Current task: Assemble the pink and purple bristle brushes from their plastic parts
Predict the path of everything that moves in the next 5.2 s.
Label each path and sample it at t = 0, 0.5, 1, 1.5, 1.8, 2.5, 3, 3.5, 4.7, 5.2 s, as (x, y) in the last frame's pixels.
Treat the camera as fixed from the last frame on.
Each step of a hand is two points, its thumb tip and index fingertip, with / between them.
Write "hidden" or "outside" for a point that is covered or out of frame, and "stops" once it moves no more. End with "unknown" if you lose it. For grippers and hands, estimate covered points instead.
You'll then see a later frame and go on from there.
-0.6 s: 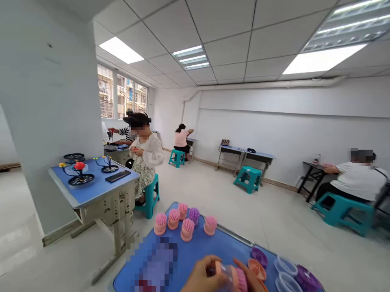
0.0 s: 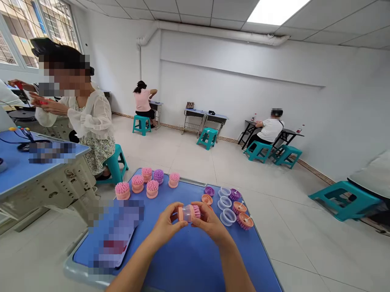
assembled pink bristle brush: (189, 213) (190, 217) (190, 214) (191, 213) (190, 216) (188, 210) (184, 208) (170, 190) stops
left hand: (189, 223)/(185, 208) (188, 223)/(186, 207) (188, 218)/(185, 206) (188, 219)/(185, 206) (188, 224)/(187, 207) (186, 216)/(184, 205) (180, 211)/(178, 200) (167, 208)/(167, 192) (230, 225)/(224, 210) unknown
right hand: (192, 216)/(190, 206) (194, 208)/(190, 215) (193, 214)/(190, 208) (192, 216)/(191, 205) (194, 212)/(190, 212) (191, 217)/(191, 204) (186, 210)/(190, 200) (169, 194)/(169, 181) (253, 225)/(256, 215) (243, 223)/(251, 212)

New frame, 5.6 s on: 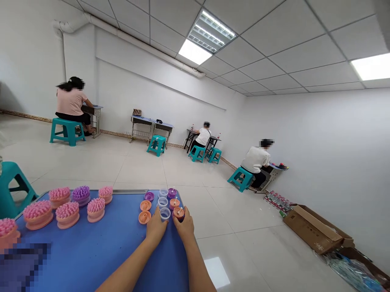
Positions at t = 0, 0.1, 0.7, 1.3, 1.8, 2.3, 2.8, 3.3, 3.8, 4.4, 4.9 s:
clear plastic brush body: (165, 214) (162, 216) (140, 230) (121, 235) (121, 236) (124, 238) (124, 244) (123, 244) (121, 245) (119, 247) (121, 241)
pink bristle head: (179, 213) (179, 213) (159, 220) (142, 222) (138, 229) (135, 233) (135, 237) (135, 236) (134, 239) (130, 238) (133, 236)
right hand: (176, 216)/(183, 205) (176, 216)/(183, 206) (153, 229)/(158, 211) (139, 233)/(142, 217) (136, 239)/(135, 221) (134, 242)/(131, 225) (134, 238)/(132, 242) (133, 226)/(132, 234) (132, 227)/(133, 239) (128, 238)/(127, 233) (130, 235)/(129, 233)

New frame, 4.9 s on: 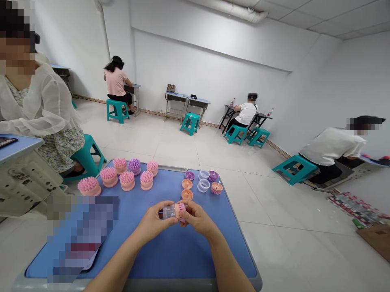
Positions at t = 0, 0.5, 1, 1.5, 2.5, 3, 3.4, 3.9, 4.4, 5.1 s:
left hand: (177, 219)/(176, 206) (176, 221)/(177, 206) (175, 223)/(176, 207) (176, 224)/(179, 207) (177, 218)/(176, 203) (175, 220)/(177, 205) (176, 223)/(178, 205) (176, 220)/(177, 204) (176, 221)/(178, 205) (175, 227)/(170, 213)
right hand: (179, 211)/(176, 207) (174, 218)/(172, 206) (176, 224)/(173, 207) (175, 218)/(175, 208) (179, 218)/(177, 206) (184, 206)/(179, 212) (185, 205)/(179, 213) (181, 215)/(177, 206) (180, 217)/(178, 206) (184, 202)/(178, 215)

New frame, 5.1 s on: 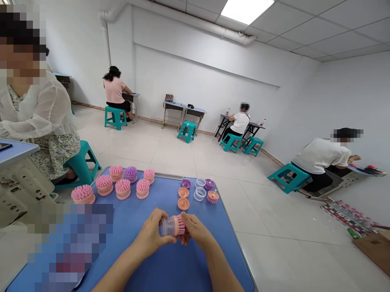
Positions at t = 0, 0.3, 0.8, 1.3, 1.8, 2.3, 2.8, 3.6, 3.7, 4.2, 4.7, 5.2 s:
clear plastic brush body: (168, 226) (168, 225) (166, 228) (182, 217) (200, 196) (191, 202) (190, 207) (181, 222) (180, 223) (181, 224) (181, 221) (178, 221)
pink bristle head: (180, 225) (179, 225) (178, 227) (193, 217) (208, 202) (200, 204) (199, 208) (191, 218) (191, 220) stops
peach plastic cap: (183, 204) (183, 204) (183, 204) (183, 204) (183, 204) (182, 204) (180, 208) (173, 225) (173, 225) (174, 225) (173, 223) (171, 223)
left hand: (171, 238)/(167, 222) (171, 236)/(167, 221) (175, 239)/(169, 224) (182, 240)/(174, 206) (186, 211)/(178, 201) (185, 209)/(180, 201) (180, 214)/(181, 204) (176, 235)/(178, 212) (176, 236)/(178, 212) (175, 236)/(178, 210) (177, 232)/(176, 210) (176, 218)/(179, 223)
right hand: (180, 211)/(175, 225) (175, 226)/(173, 222) (175, 228)/(172, 225) (191, 210)/(189, 208) (204, 197)/(206, 195) (195, 203)/(197, 199) (195, 206)/(194, 201) (190, 227)/(186, 212) (190, 228)/(186, 213) (189, 229)/(185, 213) (186, 229)/(182, 211) (183, 228)/(179, 210)

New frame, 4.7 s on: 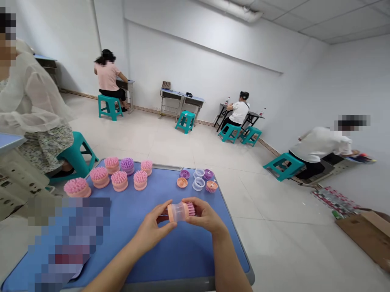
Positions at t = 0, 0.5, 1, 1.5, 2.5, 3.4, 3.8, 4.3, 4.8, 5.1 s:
clear plastic brush body: (179, 212) (176, 211) (174, 213) (174, 211) (173, 213) (172, 213) (170, 212) (169, 213) (169, 212) (168, 209)
pink bristle head: (189, 211) (188, 211) (186, 213) (186, 212) (182, 211) (178, 207) (176, 207) (174, 207) (173, 207) (169, 206)
left hand: (176, 222)/(174, 201) (174, 210)/(178, 214) (172, 209)/(174, 218) (174, 219)/(175, 206) (170, 224)/(172, 208) (173, 225)/(173, 205) (168, 221)/(170, 202) (174, 222)/(174, 201) (172, 225)/(170, 200) (165, 218)/(165, 198)
right hand: (185, 219)/(181, 202) (182, 218)/(178, 201) (182, 222)/(177, 205) (178, 221)/(175, 205) (178, 222)/(177, 196) (173, 218)/(176, 194) (170, 218)/(175, 193) (172, 220)/(176, 189) (171, 222)/(174, 193) (163, 220)/(167, 197)

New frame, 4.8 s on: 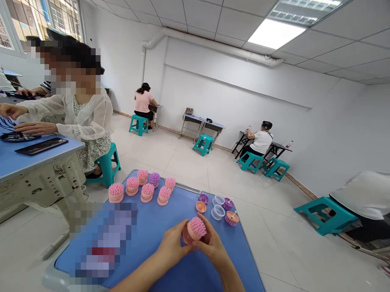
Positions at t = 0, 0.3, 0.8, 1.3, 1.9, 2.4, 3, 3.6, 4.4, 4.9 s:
clear plastic brush body: (191, 233) (189, 229) (180, 217) (179, 191) stops
pink bristle head: (197, 228) (194, 225) (185, 211) (181, 186) stops
peach plastic cap: (186, 236) (185, 231) (177, 219) (176, 193) (180, 192) stops
clear plastic brush body: (218, 213) (218, 213) (218, 213) (218, 213) (218, 213) (218, 213) (219, 207) (197, 213) (188, 219) (188, 220)
pink bristle head: (232, 218) (232, 218) (232, 218) (232, 218) (232, 218) (232, 218) (231, 214) (215, 213) (201, 222) (200, 223)
left hand: (193, 248)/(191, 221) (186, 238)/(187, 217) (178, 225)/(176, 205) (178, 223)/(185, 215) (183, 225)/(188, 220) (211, 226)/(211, 216) (220, 213)/(220, 200) (201, 221)/(198, 201) (195, 227)/(192, 214) (197, 229)/(192, 216)
right hand: (194, 243)/(197, 213) (187, 238)/(191, 216) (178, 218)/(182, 205) (177, 191)/(181, 185) (211, 210)/(210, 204) (235, 221)/(243, 215) (229, 216)/(235, 207) (212, 220)/(218, 207) (200, 231)/(200, 214) (199, 232)/(198, 215)

